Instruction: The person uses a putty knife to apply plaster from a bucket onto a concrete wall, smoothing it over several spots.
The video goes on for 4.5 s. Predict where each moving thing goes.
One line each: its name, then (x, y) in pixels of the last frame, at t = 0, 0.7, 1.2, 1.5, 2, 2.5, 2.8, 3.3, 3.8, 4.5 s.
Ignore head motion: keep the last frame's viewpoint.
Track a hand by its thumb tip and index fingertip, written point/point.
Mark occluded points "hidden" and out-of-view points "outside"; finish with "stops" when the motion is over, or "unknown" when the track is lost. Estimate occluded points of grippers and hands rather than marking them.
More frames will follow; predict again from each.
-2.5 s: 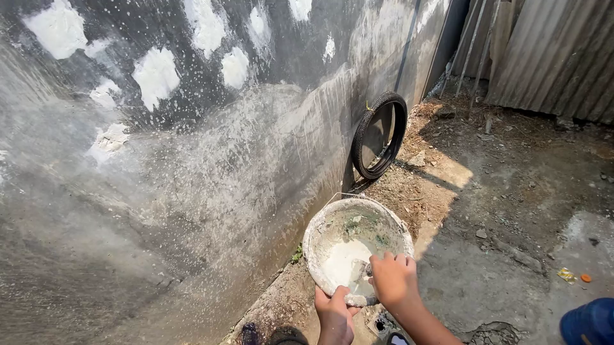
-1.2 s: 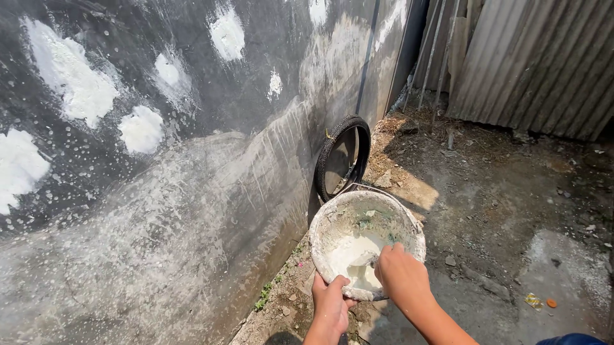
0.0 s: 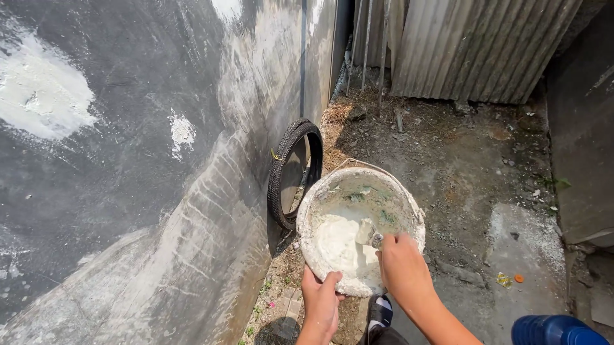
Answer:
white plaster-crusted bucket: (361, 230) (363, 143) (343, 100) (333, 82) (324, 72) (314, 62) (316, 55) (315, 60) stops
putty knife with yellow and black handle: (374, 238) (370, 157) (347, 110) (338, 84) (322, 71) (313, 66) (314, 65) (314, 68) (315, 65) (316, 71)
left hand: (338, 273)/(324, 253) (348, 178)/(332, 165) (330, 124)/(320, 116) (319, 105)/(310, 100) (310, 94)/(303, 91) (307, 84)/(296, 82) stops
right hand: (379, 255)/(388, 245) (380, 168)/(386, 162) (353, 118)/(358, 110) (354, 95)/(346, 82) (337, 80)/(329, 71) (320, 68)/(322, 66) (320, 67)/(322, 65) (321, 68)/(322, 68) (324, 64)/(324, 66) (324, 73)/(323, 71)

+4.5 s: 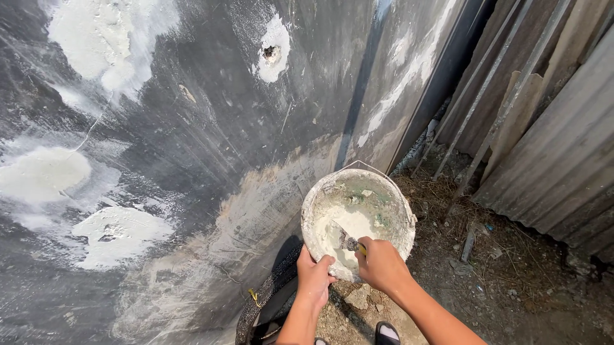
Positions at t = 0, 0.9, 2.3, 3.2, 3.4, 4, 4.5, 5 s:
putty knife with yellow and black handle: (350, 243) (347, 239) (355, 247) (360, 247) (357, 248) (357, 243) (366, 238) (375, 213)
right hand: (358, 255)/(361, 245) (356, 249)/(358, 239) (365, 254)/(366, 245) (369, 256)/(372, 245) (366, 256)/(369, 247) (367, 251)/(368, 245) (380, 246)/(377, 238) (393, 231)/(390, 221)

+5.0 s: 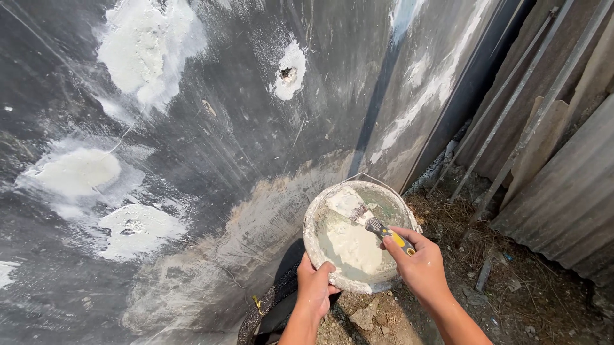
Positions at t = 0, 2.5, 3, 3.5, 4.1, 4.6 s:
white plaster-crusted bucket: (361, 236) hidden hidden (346, 281) (338, 280) (338, 282)
putty knife with yellow and black handle: (370, 221) (274, 168) (254, 162) (258, 164) (256, 170) (261, 173)
right hand: (386, 240)/(385, 230) (254, 205)/(272, 191) (240, 206)/(247, 185) (252, 205)/(251, 182) (253, 208)/(242, 196) (259, 211)/(249, 204)

